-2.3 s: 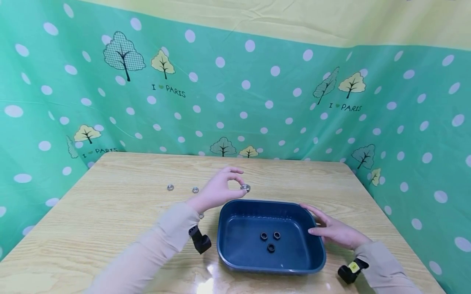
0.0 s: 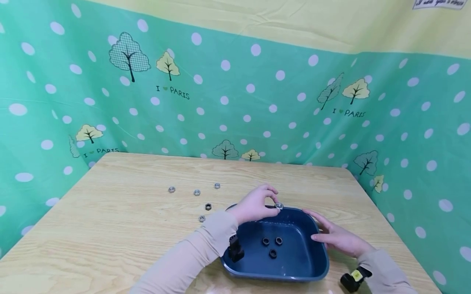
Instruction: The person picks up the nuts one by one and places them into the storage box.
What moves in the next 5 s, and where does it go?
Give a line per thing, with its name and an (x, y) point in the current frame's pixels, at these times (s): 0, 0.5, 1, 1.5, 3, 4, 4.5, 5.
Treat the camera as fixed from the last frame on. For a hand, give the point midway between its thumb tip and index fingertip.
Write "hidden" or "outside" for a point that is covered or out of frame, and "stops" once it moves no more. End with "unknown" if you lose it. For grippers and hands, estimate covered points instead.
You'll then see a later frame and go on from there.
silver hex nut: (279, 206) (283, 216) (288, 229) (292, 238) (291, 254) stops
left hand: (276, 210) (280, 221) (284, 233) (289, 242) (288, 257) (285, 259) (286, 260) (292, 250)

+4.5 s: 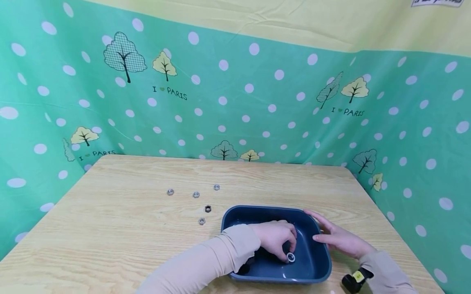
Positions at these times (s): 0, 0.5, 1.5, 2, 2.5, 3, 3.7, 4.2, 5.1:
left hand: (288, 261) (293, 252) (293, 235) (279, 220) (257, 209) (224, 198) (193, 194) (171, 187) (166, 190)

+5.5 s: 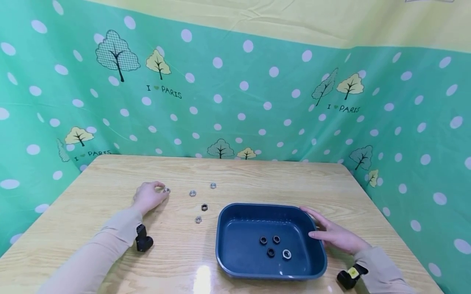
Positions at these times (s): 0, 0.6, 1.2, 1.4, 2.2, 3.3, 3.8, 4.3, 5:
silver hex nut: (167, 190) (167, 190) (167, 190) (167, 190) (165, 192) (168, 186) (174, 182) (177, 185) (181, 183)
left hand: (162, 191) (162, 192) (162, 193) (162, 193) (160, 195) (162, 187) (168, 185) (171, 187) (174, 187)

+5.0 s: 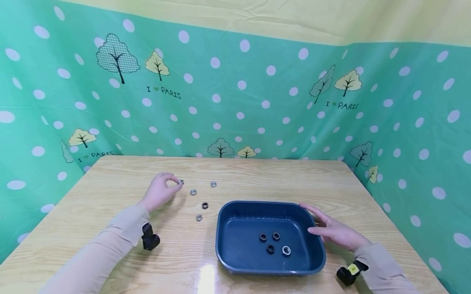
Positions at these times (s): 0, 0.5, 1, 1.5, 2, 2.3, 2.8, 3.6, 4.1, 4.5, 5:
silver hex nut: (181, 182) (186, 181) (194, 179) (207, 176) (222, 173) (228, 171) (242, 168) (263, 175) (270, 186) (277, 193) (284, 207)
left hand: (175, 186) (181, 184) (189, 183) (202, 180) (217, 177) (224, 176) (239, 173) (260, 179) (268, 190) (275, 197) (282, 212)

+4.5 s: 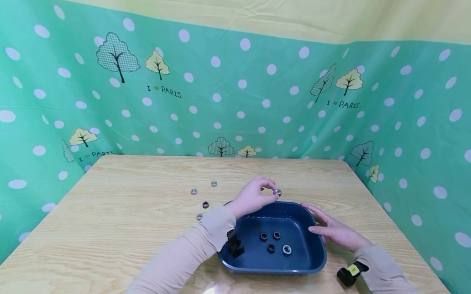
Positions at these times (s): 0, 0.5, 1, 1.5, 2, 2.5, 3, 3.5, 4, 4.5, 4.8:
silver hex nut: (277, 193) (284, 207) (285, 220) (290, 228) (290, 231) (290, 233) stops
left hand: (276, 197) (283, 211) (283, 224) (287, 232) (287, 236) stops

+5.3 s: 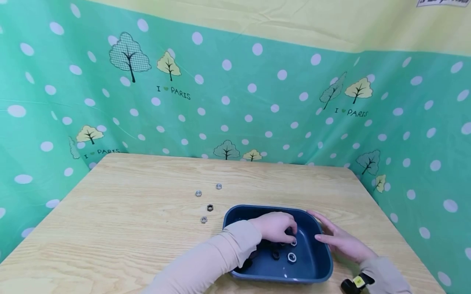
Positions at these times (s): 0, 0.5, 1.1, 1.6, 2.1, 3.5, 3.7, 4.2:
left hand: (294, 241) (297, 228) (280, 204) (248, 193) (211, 195) (199, 215) (200, 217) (201, 221)

